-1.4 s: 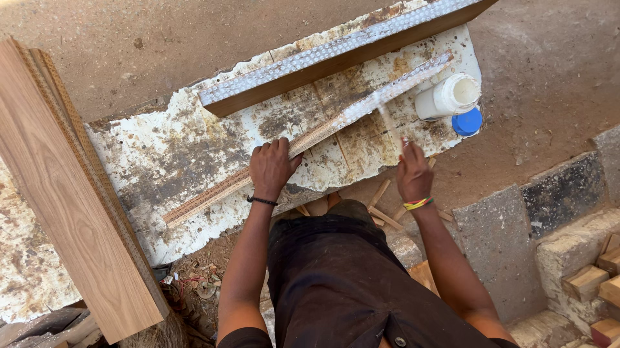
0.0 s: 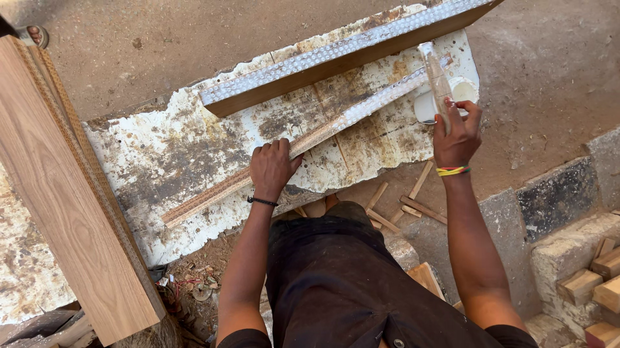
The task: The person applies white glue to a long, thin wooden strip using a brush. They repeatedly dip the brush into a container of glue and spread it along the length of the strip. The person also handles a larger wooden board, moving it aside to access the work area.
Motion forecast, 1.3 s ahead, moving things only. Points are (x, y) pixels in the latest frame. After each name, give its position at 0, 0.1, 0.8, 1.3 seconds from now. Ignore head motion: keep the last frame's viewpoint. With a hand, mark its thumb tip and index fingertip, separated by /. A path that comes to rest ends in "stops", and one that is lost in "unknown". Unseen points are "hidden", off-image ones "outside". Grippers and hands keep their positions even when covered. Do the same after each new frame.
wooden glue spreader stick: (438, 85) (431, 92) (413, 118) (428, 105)
right hand: (438, 118)/(448, 100) (432, 120)/(443, 105) (417, 146)/(424, 131) (433, 138)/(434, 125)

